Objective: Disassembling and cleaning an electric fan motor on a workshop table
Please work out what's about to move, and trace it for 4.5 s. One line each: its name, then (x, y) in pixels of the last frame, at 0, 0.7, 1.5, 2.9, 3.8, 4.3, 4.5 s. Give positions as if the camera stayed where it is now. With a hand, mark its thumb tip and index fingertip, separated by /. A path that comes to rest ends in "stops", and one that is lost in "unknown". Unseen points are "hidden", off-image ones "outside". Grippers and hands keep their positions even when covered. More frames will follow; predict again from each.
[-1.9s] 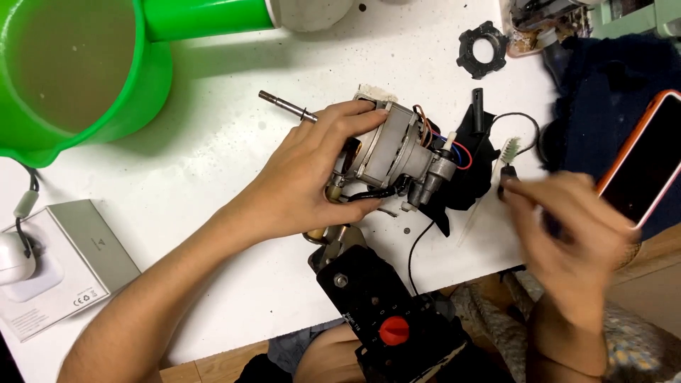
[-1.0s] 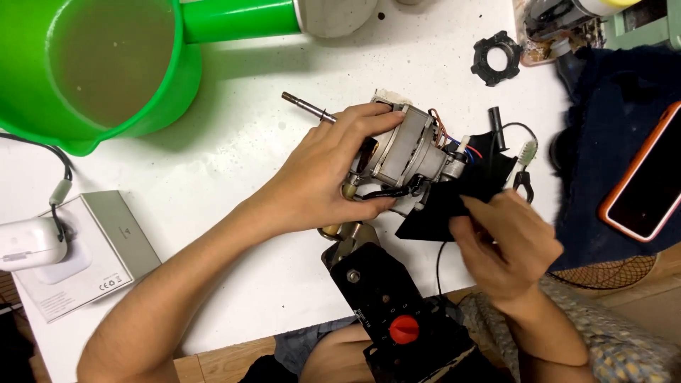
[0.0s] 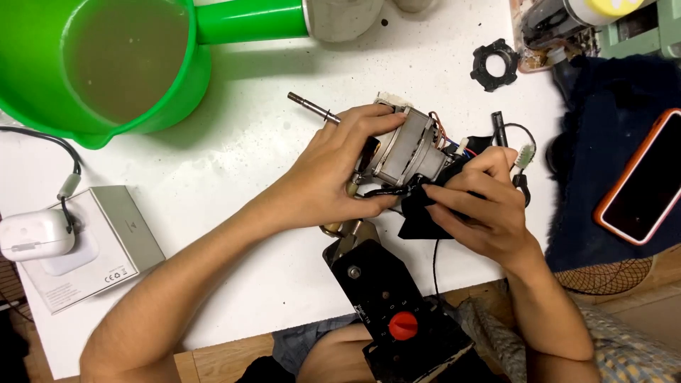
black cleaning cloth: (438, 202) (453, 196) (442, 199) (520, 202) (521, 192) (474, 165) (479, 164)
right hand: (426, 198)/(425, 191) (496, 163)/(507, 161) (451, 174)/(445, 186) (581, 180)/(574, 187) (607, 174)/(617, 178) (450, 183)/(458, 184) (461, 195)/(449, 187)

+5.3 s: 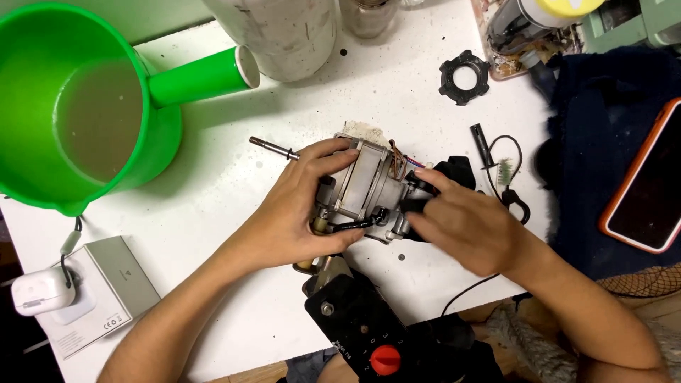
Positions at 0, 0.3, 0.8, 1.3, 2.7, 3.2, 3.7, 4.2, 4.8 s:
black cleaning cloth: (442, 189) (443, 191) (439, 187) (431, 200) (418, 250) (449, 235) (448, 234) (448, 232) (446, 241)
right hand: (422, 228)/(410, 216) (423, 211)/(417, 202) (404, 233)/(403, 226) (394, 229)/(395, 226) (416, 280)/(395, 268) (404, 246)/(390, 218) (392, 244)/(374, 226) (403, 245)/(394, 231) (385, 247)/(376, 228)

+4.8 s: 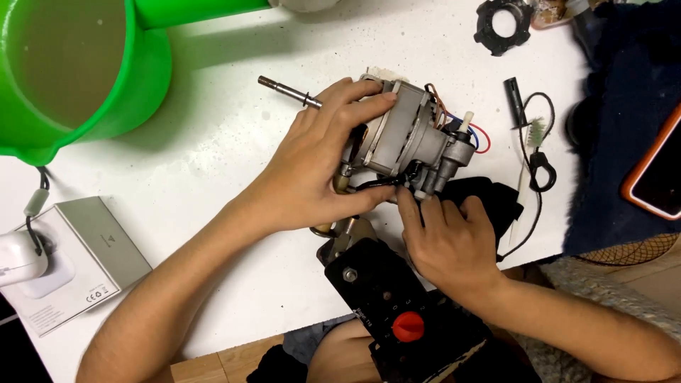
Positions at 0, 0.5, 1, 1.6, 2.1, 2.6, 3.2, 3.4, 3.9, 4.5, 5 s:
black cleaning cloth: (484, 200) (481, 215) (425, 214) (423, 216) (451, 236) (475, 254) (417, 216) (407, 223) (416, 221) (429, 235) (434, 214)
left hand: (391, 190)/(390, 97) (392, 193)/(387, 100) (389, 192)/(385, 101) (394, 193)/(389, 100) (396, 192)/(391, 95) (395, 194)/(396, 101) (391, 194)/(388, 104) (394, 195)/(389, 103) (393, 194)/(389, 104) (391, 195)/(389, 103) (355, 164)/(390, 104)
right hand: (413, 208)/(403, 187) (389, 201)/(415, 197) (418, 212)/(419, 178) (423, 230)/(417, 185) (477, 223)/(454, 197) (491, 231)/(445, 191) (401, 231)/(397, 189) (398, 238)/(394, 185) (404, 243)/(398, 187) (435, 268)/(411, 214) (425, 223)/(409, 197)

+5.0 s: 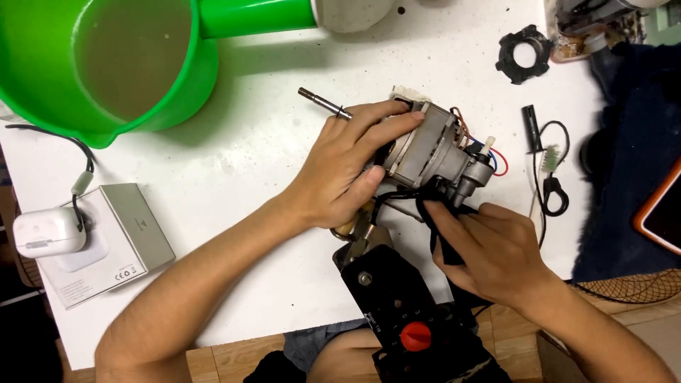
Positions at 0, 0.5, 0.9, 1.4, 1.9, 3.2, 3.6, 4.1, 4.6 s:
black cleaning cloth: (447, 226) (412, 218) (458, 217) (472, 210) (472, 207) (442, 192) (436, 189) (437, 188) (428, 167)
left hand: (379, 169)/(414, 119) (372, 170)/(410, 119) (372, 166)/(411, 118) (378, 167)/(414, 120) (379, 166)/(411, 121) (377, 167)/(413, 121) (376, 168)/(413, 121) (375, 168)/(412, 122) (373, 171)/(398, 110)
right hand: (437, 234)/(425, 207) (401, 223)/(377, 204) (440, 234)/(424, 207) (476, 208)/(456, 156) (456, 181)/(440, 153) (441, 197)/(409, 168) (435, 202)/(401, 178) (438, 197)/(408, 166) (429, 177)/(422, 131)

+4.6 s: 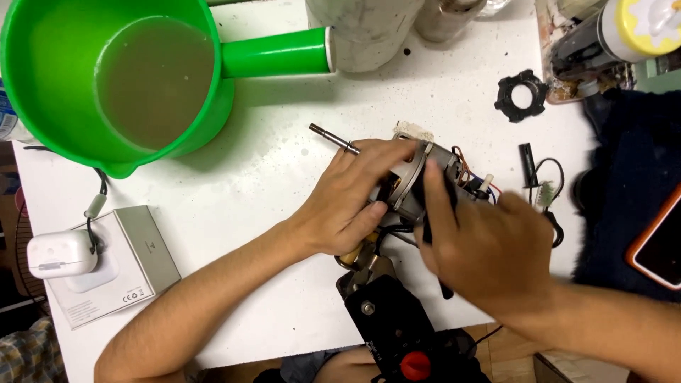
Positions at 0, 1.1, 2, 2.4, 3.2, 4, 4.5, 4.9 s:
black cleaning cloth: (434, 202) (459, 262) (564, 227) (564, 227) (564, 227) (564, 209) (465, 217) (438, 229)
smartphone in orange case: (660, 245) (660, 245) outside outside outside outside hidden hidden
right hand: (435, 212)/(429, 168) (446, 283)/(440, 220) (673, 191)/outside outside outside (583, 190)/(612, 188) (444, 222)/(455, 185) (424, 214)/(421, 192)

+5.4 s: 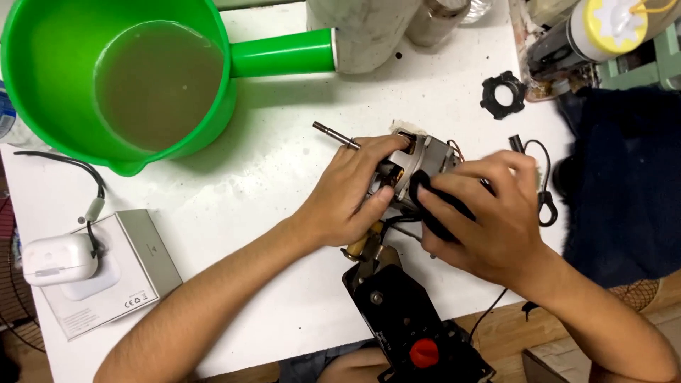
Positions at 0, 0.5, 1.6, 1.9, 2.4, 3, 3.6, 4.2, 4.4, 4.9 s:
black cleaning cloth: (442, 207) (434, 196) (419, 201) (416, 187) (423, 184) (419, 207) (407, 200) (399, 217) (407, 196) (407, 198)
right hand: (423, 204)/(425, 185) (421, 216)/(422, 196) (412, 214)/(419, 194) (420, 194)/(425, 170) (427, 181)/(440, 124) (433, 161)/(445, 107) (419, 187)/(426, 164) (414, 228)/(415, 174) (420, 203)/(425, 162) (420, 191)/(429, 177)

